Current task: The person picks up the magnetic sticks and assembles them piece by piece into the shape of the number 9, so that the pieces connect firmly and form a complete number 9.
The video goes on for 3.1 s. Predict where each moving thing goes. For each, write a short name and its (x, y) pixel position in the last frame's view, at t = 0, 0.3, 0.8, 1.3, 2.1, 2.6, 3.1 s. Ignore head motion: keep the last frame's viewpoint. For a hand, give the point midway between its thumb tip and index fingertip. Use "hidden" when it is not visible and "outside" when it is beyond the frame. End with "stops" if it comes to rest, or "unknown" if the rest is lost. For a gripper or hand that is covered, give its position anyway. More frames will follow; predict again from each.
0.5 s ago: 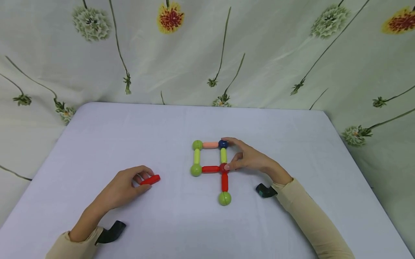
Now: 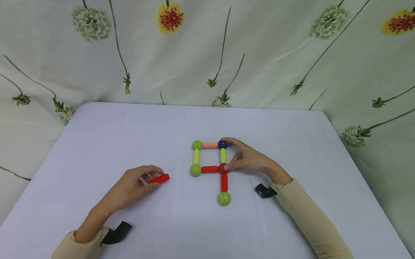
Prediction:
red magnetic stick: (160, 179) (167, 181) (182, 186) (201, 194) (209, 197) (211, 198) hidden
left hand: (153, 181) (161, 182) (176, 187) (194, 195) (201, 198) (200, 199) unknown

